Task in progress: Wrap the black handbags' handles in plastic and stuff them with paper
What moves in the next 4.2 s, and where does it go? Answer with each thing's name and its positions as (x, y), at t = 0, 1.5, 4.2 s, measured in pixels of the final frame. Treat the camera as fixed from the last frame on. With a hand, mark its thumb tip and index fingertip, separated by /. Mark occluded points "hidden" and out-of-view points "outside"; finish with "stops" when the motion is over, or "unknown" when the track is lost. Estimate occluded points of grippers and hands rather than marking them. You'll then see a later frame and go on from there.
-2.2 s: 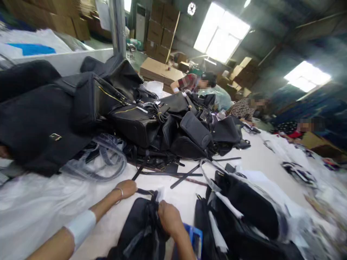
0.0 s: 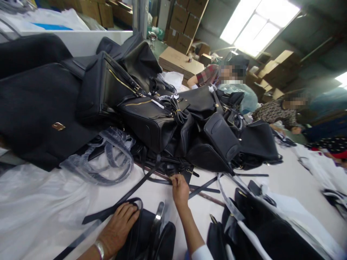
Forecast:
black handbag with gold front zipper: (142, 242) (142, 252) hidden

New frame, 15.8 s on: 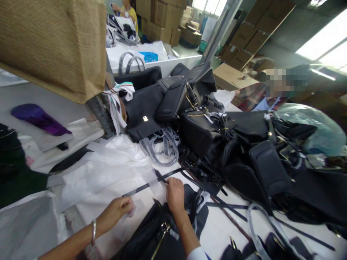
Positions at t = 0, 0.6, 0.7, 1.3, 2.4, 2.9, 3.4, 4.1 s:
black handbag with gold front zipper: (165, 233) (157, 246) (155, 248) (151, 255) (163, 245) (169, 235) (160, 231) (165, 229)
clear plastic handle sleeve: (130, 211) (125, 217) (119, 220) (109, 232) (122, 239) (125, 232) (113, 200) (142, 200)
left hand: (142, 204)/(138, 213) (137, 210)/(133, 219) (133, 213)/(131, 220) (122, 227)/(122, 232) (134, 243)/(127, 254) (135, 227)/(133, 236) (146, 205)/(154, 201) (155, 187)/(161, 182)
right hand: (174, 183)/(173, 183) (185, 201)/(183, 198) (176, 217)/(173, 215) outside/(161, 250) outside/(131, 228) (142, 238)/(139, 238) (166, 172)/(166, 169) (181, 189)/(176, 197)

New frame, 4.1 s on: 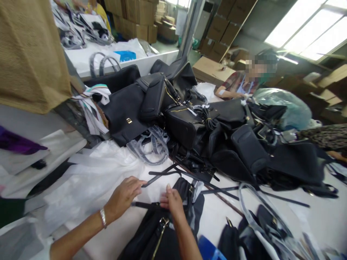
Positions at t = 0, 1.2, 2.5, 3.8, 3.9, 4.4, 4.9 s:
black handbag with gold front zipper: (163, 227) (169, 243) (162, 228) (164, 230) (164, 230) (163, 236) (166, 233)
clear plastic handle sleeve: hidden (111, 247) (137, 208) (125, 204) stops
left hand: (146, 188)/(152, 183) outside/(127, 225) (150, 200)/(147, 206) (164, 217)/(163, 225) (165, 217)/(164, 226) (163, 215)/(161, 223) (166, 220)/(163, 229)
right hand: (174, 185)/(170, 194) (126, 247)/(121, 252) (175, 204)/(170, 204) (164, 227)/(163, 216) (163, 229)/(162, 214) (173, 222)/(169, 206) (162, 234)/(160, 211)

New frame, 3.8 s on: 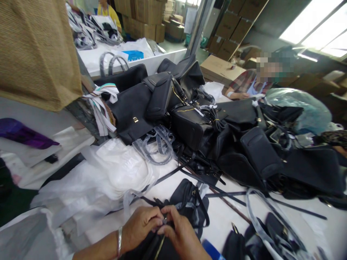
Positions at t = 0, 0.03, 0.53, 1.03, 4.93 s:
black handbag with gold front zipper: (168, 231) (168, 231) (167, 238) (170, 234) outside
clear plastic handle sleeve: (130, 202) (130, 202) (128, 202) (129, 204) (159, 257)
left hand: (169, 218)/(168, 227) (169, 219)/(168, 228) (167, 216)/(166, 224) (171, 221)/(167, 231) (140, 181)/(145, 178)
right hand: (169, 229)/(167, 217) (168, 230)/(167, 215) (177, 224)/(173, 208) (166, 236)/(165, 211) outside

